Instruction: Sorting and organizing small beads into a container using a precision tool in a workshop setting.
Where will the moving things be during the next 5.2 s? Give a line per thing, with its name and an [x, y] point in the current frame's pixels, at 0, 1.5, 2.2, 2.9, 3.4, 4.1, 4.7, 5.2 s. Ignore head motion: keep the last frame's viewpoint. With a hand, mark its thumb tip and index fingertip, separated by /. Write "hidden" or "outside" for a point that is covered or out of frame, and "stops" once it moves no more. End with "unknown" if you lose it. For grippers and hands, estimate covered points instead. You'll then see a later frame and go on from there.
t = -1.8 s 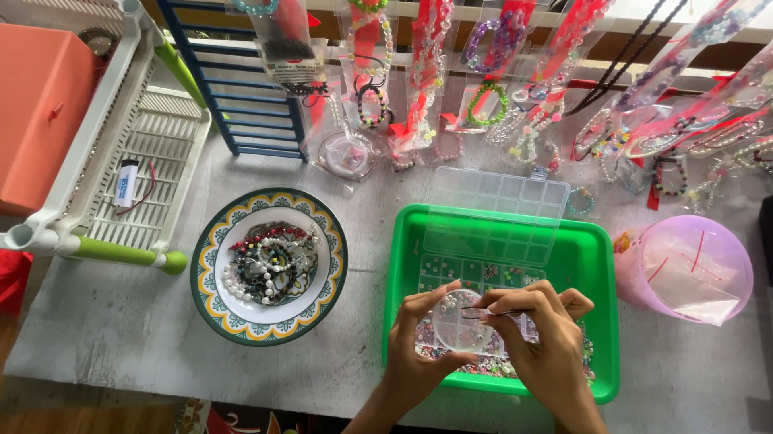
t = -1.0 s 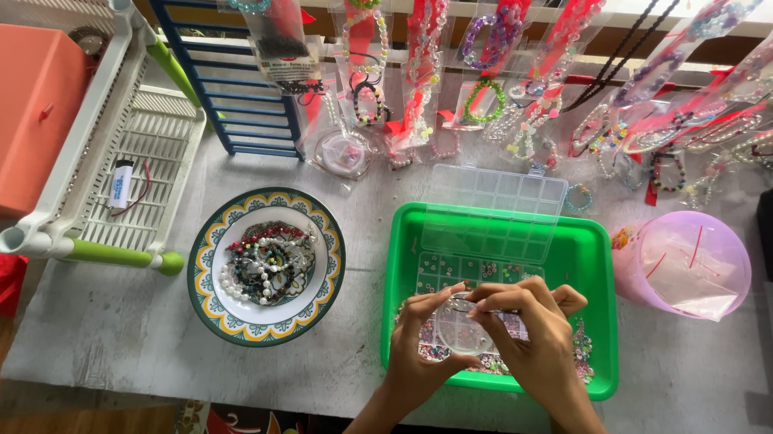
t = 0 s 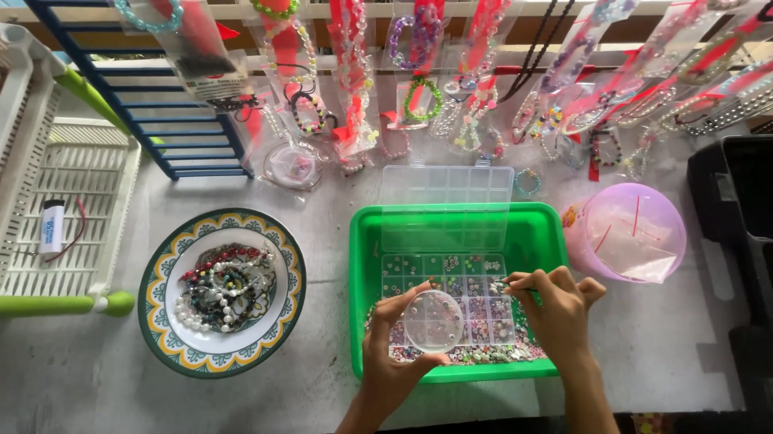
small round clear plastic container: [434, 321] [460, 310] [441, 327] [398, 306] [400, 308] [414, 318] [342, 300] [358, 304]
black tweezers: [517, 287] [545, 265] [466, 312] [481, 254] [458, 259] [453, 302] [428, 272] [447, 263]
left hand: [452, 356]/[415, 294] [473, 348]/[438, 282] [461, 369]/[424, 298] [415, 340]/[376, 283] [416, 341]/[379, 283] [434, 355]/[393, 295] [357, 330]/[319, 283] [373, 335]/[339, 284]
right hand: [509, 285]/[516, 290] [532, 268]/[545, 263] [465, 306]/[464, 319] [479, 254]/[481, 252] [451, 258]/[451, 257] [448, 298]/[444, 303] [423, 272]/[424, 273] [447, 268]/[447, 263]

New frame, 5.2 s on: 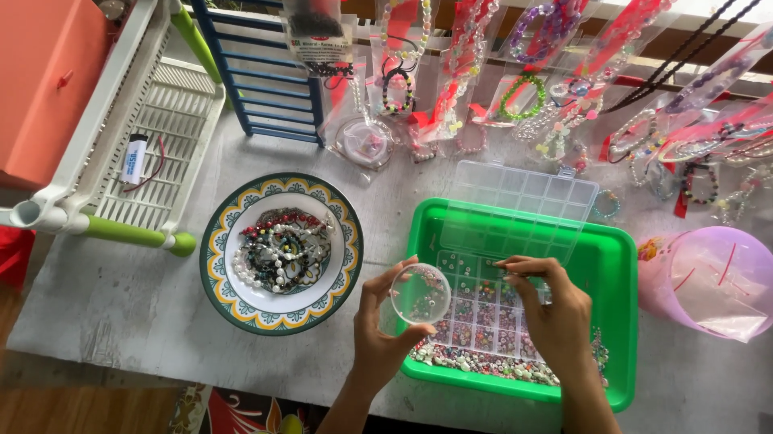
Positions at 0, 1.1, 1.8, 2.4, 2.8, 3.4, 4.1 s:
small round clear plastic container: [420, 294] [411, 296] [450, 316] [452, 320] [432, 311] [472, 330] [464, 323]
black tweezers: [513, 270] [493, 282] [498, 316] [501, 312] [549, 296] [511, 330] [550, 326]
left hand: [432, 328]/[402, 269] [426, 330]/[393, 273] [465, 353]/[431, 288] [468, 355]/[434, 292] [448, 346]/[412, 287] [487, 367]/[454, 300] [480, 365]/[445, 297]
right hand: [512, 275]/[514, 270] [485, 282]/[484, 282] [497, 307]/[492, 317] [502, 299]/[493, 313] [553, 290]/[547, 300] [512, 318]/[508, 330] [555, 313]/[544, 329]

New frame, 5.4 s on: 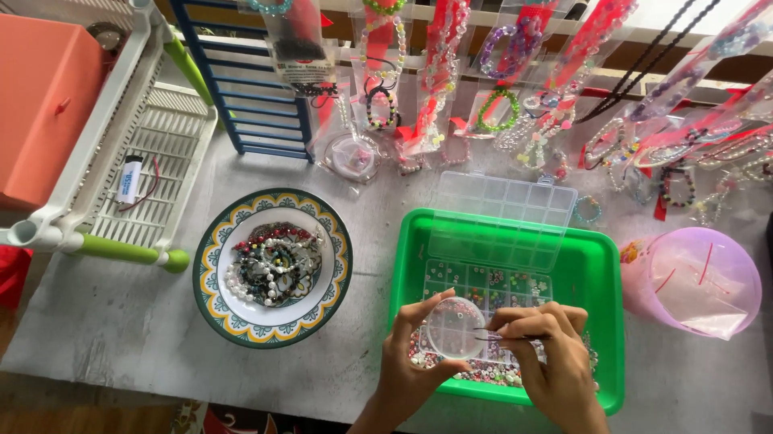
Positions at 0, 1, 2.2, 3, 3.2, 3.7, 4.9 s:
small round clear plastic container: [457, 328] [444, 331] [495, 395] [481, 372] [446, 354] [414, 330] [450, 348]
black tweezers: [506, 335] [502, 278] [550, 392] [536, 365] [542, 324] [525, 316] [586, 369]
left hand: [470, 363]/[440, 300] [466, 366]/[425, 294] outside/[487, 352] [504, 419]/[476, 334] [467, 402]/[436, 317] [440, 372]/[392, 298] [468, 392]/[434, 315]
right hand: [505, 333]/[506, 335] [495, 275]/[495, 275] [554, 395]/[551, 392] [542, 360]/[543, 367] [547, 322]/[553, 324] [520, 313]/[531, 316] [584, 370]/[605, 373]

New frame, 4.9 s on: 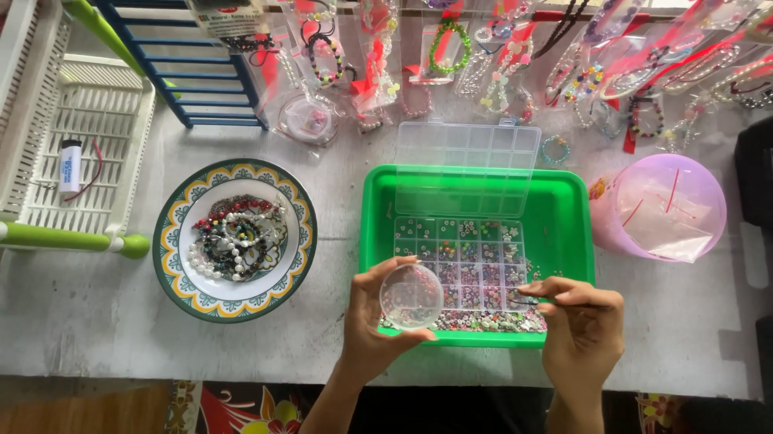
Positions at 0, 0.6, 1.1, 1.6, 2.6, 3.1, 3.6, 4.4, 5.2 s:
small round clear plastic container: [412, 297] [440, 323] [417, 308] [422, 308] [447, 317] [434, 309] [446, 298] [433, 287] [444, 307]
black tweezers: [550, 301] [497, 333] [524, 292] [543, 293] [494, 324] [525, 263] [558, 267] [538, 291] [531, 305]
left hand: [433, 337]/[394, 266] [462, 372]/[425, 291] [442, 352]/[403, 280] [445, 352]/[408, 281] [468, 361]/[435, 292] [454, 352]/[419, 279] [466, 342]/[433, 268] [455, 328]/[419, 259] [466, 352]/[431, 277]
right hand: [547, 303]/[567, 303] [490, 333]/[506, 334] [522, 289]/[536, 295] [537, 289]/[552, 297] [494, 316]/[488, 329] [522, 258]/[530, 261] [553, 270]/[563, 272] [540, 288]/[541, 298] [524, 292]/[533, 306]

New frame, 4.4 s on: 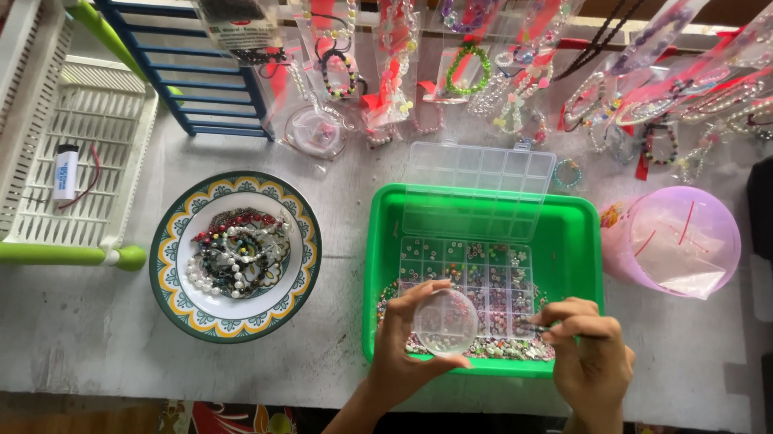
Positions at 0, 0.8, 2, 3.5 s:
small round clear plastic container: [446, 322] [458, 345] [454, 343] [463, 354]
black tweezers: [554, 330] [550, 351] [553, 359] [516, 360]
left hand: [468, 367]/[432, 292] [480, 394]/[444, 313] [475, 393]/[440, 312] [484, 405]/[450, 323]
right hand: [556, 327]/[557, 337] [544, 337]/[553, 353] [558, 336]/[540, 356] [518, 344]/[505, 365]

